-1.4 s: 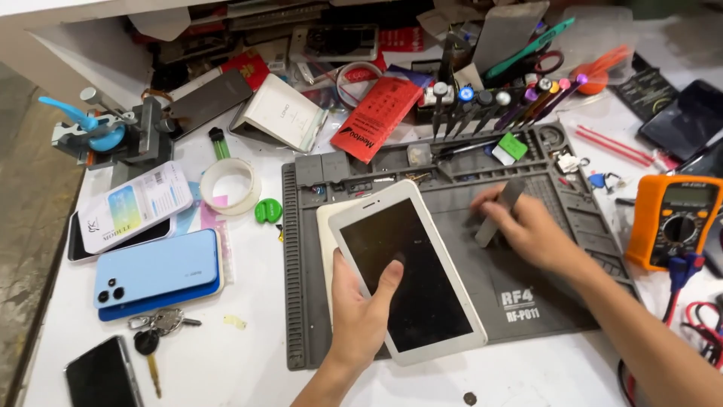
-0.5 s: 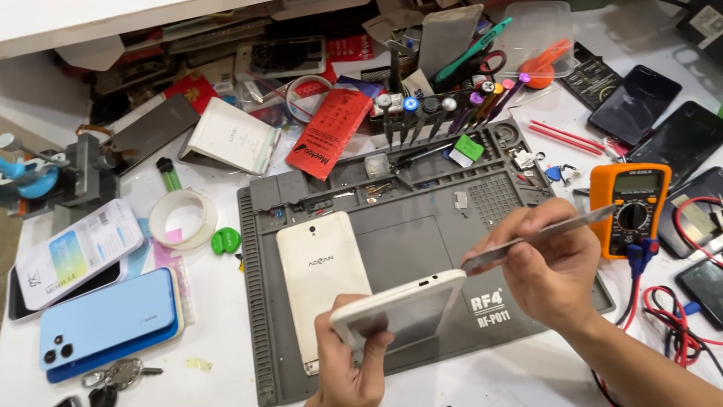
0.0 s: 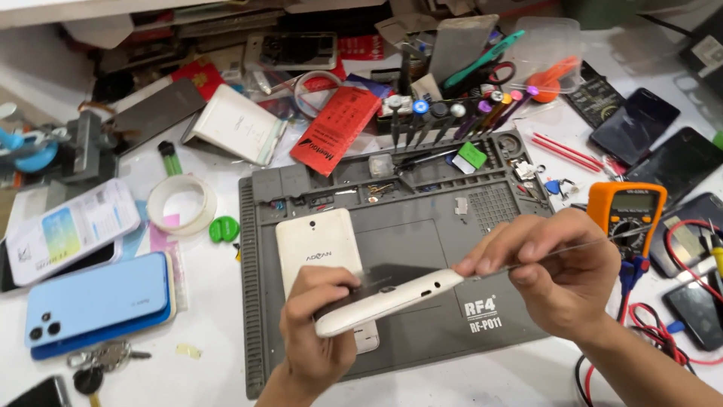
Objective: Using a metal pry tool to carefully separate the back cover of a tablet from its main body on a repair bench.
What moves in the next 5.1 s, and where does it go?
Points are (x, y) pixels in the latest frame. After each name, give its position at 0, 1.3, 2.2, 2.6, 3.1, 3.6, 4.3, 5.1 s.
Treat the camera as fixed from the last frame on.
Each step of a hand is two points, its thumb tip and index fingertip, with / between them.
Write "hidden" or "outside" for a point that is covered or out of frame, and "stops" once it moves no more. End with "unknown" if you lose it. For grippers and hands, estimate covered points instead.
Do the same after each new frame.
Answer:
white-framed tablet main body: (387, 302) (406, 288) (390, 226) (404, 217) (410, 222) (410, 231) (414, 233) (415, 236)
grey and white tablet back cover: (378, 282) (396, 266) hidden hidden hidden hidden (439, 216) hidden
flat metal pry tool: (548, 253) (548, 206) (525, 180) (547, 182) (563, 209) (577, 257) (555, 213) (557, 235)
left hand: (346, 307)/(339, 296) (358, 286)/(364, 272) (406, 229)/(381, 221) (437, 222)/(409, 210) (447, 227)/(413, 215) (449, 236)/(415, 224) (454, 254)/(415, 228) (445, 244)/(409, 228)
right hand: (525, 270)/(529, 258) (540, 218)/(514, 220) (505, 192)/(510, 182) (510, 189)/(518, 186) (508, 217)/(512, 210) (501, 242)/(506, 231) (499, 225)/(520, 213) (490, 248)/(506, 228)

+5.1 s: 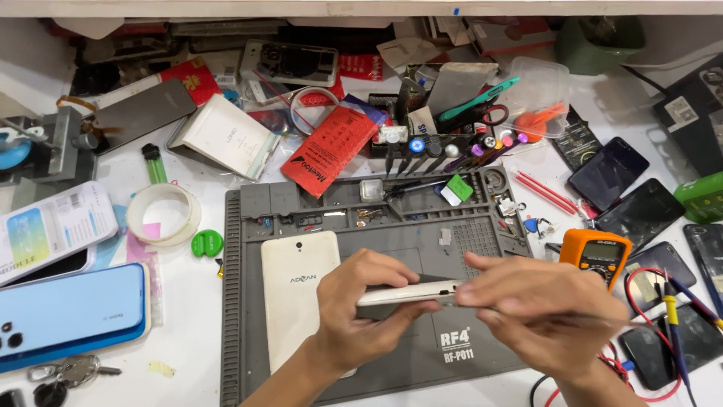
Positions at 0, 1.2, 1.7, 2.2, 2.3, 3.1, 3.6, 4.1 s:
white-framed tablet main body: (409, 294) (383, 307) (380, 303) (382, 303) (383, 302) (415, 301) (405, 303) (399, 287)
grey and white tablet back cover: hidden hidden hidden hidden (397, 289) (424, 281) (417, 282) (402, 278)
flat metal pry tool: (542, 315) (480, 317) (469, 332) (469, 355) (476, 355) (544, 278) (535, 273) (492, 263)
left hand: (436, 304)/(404, 286) (430, 315)/(403, 296) (417, 312)/(398, 293) (411, 307)/(401, 289) (401, 300)/(404, 289) (374, 317)/(401, 289) (364, 315)/(393, 284) (355, 319)/(377, 292)
right hand: (479, 315)/(497, 303) (420, 318)/(431, 309) (419, 327)/(436, 327) (408, 337)/(427, 335) (415, 346)/(428, 339) (511, 295)/(515, 283) (512, 291)/(510, 280) (464, 271)/(474, 265)

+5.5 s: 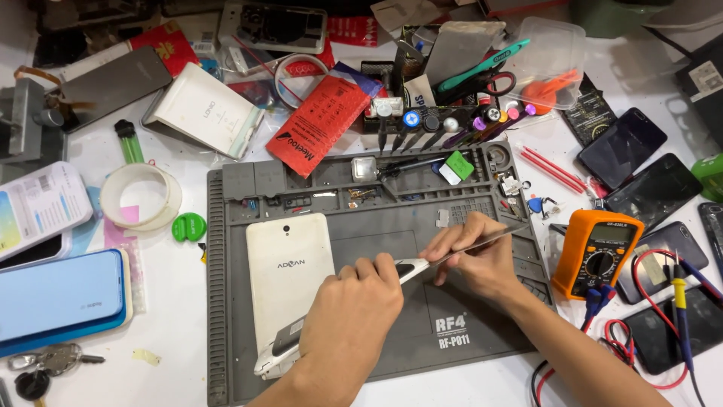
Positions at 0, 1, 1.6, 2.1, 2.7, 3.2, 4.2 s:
white-framed tablet main body: (404, 274) (397, 277) (399, 279) (400, 280) (406, 280) (407, 282) (359, 313)
grey and white tablet back cover: (402, 268) (396, 269) (398, 272) (400, 272) (405, 273) (403, 274) (361, 298)
flat metal pry tool: (477, 244) (476, 244) (468, 250) (486, 259) (486, 263) (479, 312) (468, 303)
left hand: (346, 311)/(371, 291) (347, 306)/(361, 289) (346, 308)/(362, 293) (354, 303)/(366, 293) (351, 302)/(370, 302) (346, 307)/(369, 304) (340, 327)/(327, 331)
right hand: (453, 259)/(459, 251) (458, 249)/(458, 253) (452, 260)/(463, 255) (438, 274)/(458, 262) (439, 280)/(448, 262) (442, 300)/(445, 291) (433, 299)/(438, 285)

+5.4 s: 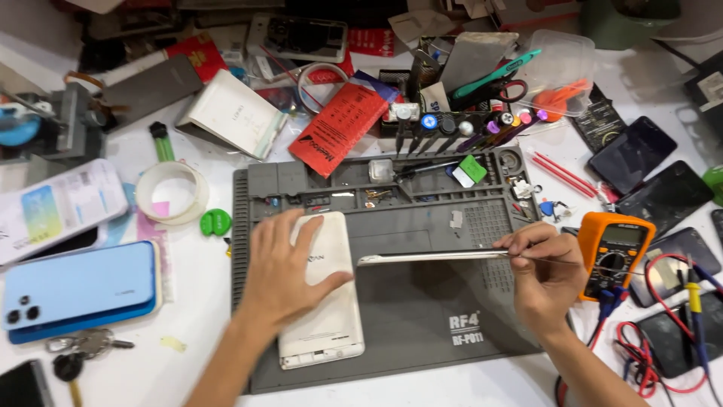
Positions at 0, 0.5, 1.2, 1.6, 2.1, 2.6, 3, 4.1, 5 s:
white-framed tablet main body: (434, 258) (435, 257) (404, 272) (392, 277) (384, 278) (376, 275) (360, 275) (416, 277) (377, 290)
grey and white tablet back cover: (434, 252) (435, 252) (404, 264) (392, 267) (384, 267) (378, 268) (360, 268) (413, 266) (389, 286)
flat metal pry tool: (565, 263) (557, 261) (499, 290) (474, 317) (459, 318) (450, 306) (422, 297) (453, 229) (456, 237)
white Advan tablet: (320, 289) (301, 306) (282, 315) stops
left hand: (350, 275)/(318, 218) (340, 297)/(315, 229) (348, 276)/(360, 264) (340, 274)/(363, 268) (339, 274)/(366, 271) (323, 276)/(369, 260) (328, 271)/(368, 265) (333, 276)/(361, 261) (344, 281)/(351, 218)
right hand: (518, 252)/(526, 256) (517, 251)/(529, 258) (442, 277)/(459, 288) (422, 287)/(436, 300) (422, 290)/(423, 290) (395, 287)/(415, 293) (368, 286)/(389, 292) (475, 242)/(469, 227) (396, 352)/(391, 274)

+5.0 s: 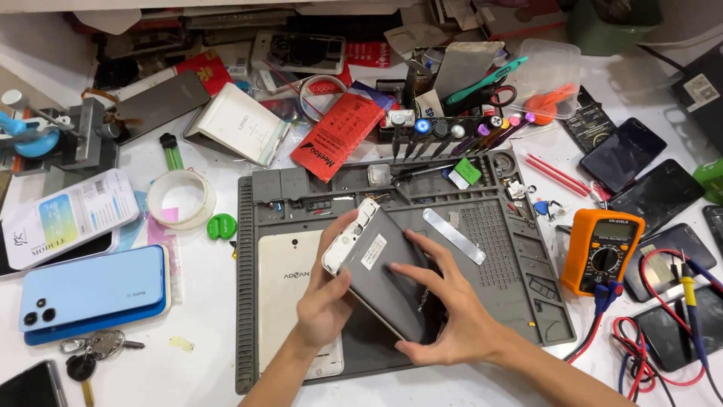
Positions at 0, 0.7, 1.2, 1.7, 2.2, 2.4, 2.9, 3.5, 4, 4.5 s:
white-framed tablet main body: (378, 283) (376, 303) (378, 305) (355, 294) (343, 278) (341, 280) (339, 292) (352, 271) (360, 259) (362, 267)
grey and white tablet back cover: (390, 278) (389, 293) (388, 295) (359, 287) (344, 273) (342, 277) (339, 292) (352, 271) (354, 260) (355, 268)
left hand: (347, 272)/(354, 214) (356, 281)/(345, 220) (360, 289)/(342, 224) (303, 246)/(358, 231) (289, 241)/(350, 221) (279, 239)/(342, 218) (280, 234)/(345, 212) (290, 231)/(304, 215) (400, 312)/(323, 215) (393, 322)/(327, 220)
right hand: (398, 343)/(392, 267) (407, 349)/(385, 267) (403, 361)/(391, 262) (456, 277)/(408, 246) (419, 302)/(398, 259) (421, 300)/(399, 259) (398, 360)/(365, 313) (405, 342)/(378, 293) (408, 344)/(387, 299) (403, 353)/(387, 305)

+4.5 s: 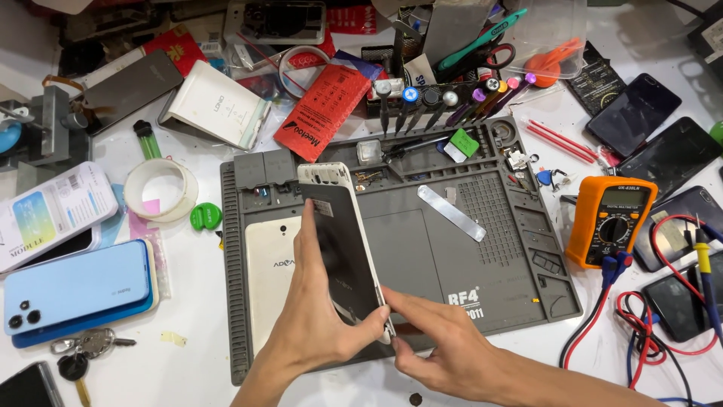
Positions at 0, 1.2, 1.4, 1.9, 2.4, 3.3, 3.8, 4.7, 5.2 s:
white-framed tablet main body: (350, 251) (374, 260) (376, 259) (397, 251) (401, 233) (412, 234) (411, 240) (376, 200) (393, 243)
grey and white tablet back cover: (342, 253) (354, 272) (350, 269) (363, 240) (328, 242) (328, 247) (287, 252) (269, 242) (269, 242)
left hand: (385, 308)/(309, 203) (399, 320)/(344, 211) (395, 317)/(348, 211) (382, 301)/(361, 218) (327, 287)/(338, 220) (337, 268)/(333, 239) (272, 240)/(245, 227) (306, 241)/(314, 211) (396, 332)/(389, 258)
right hand: (399, 338)/(378, 290) (404, 293)/(407, 192) (391, 287)/(389, 164) (400, 253)/(402, 176) (437, 211)/(398, 208) (447, 216)/(418, 210) (451, 257)/(421, 222) (492, 230)/(432, 183) (440, 229)/(427, 198)

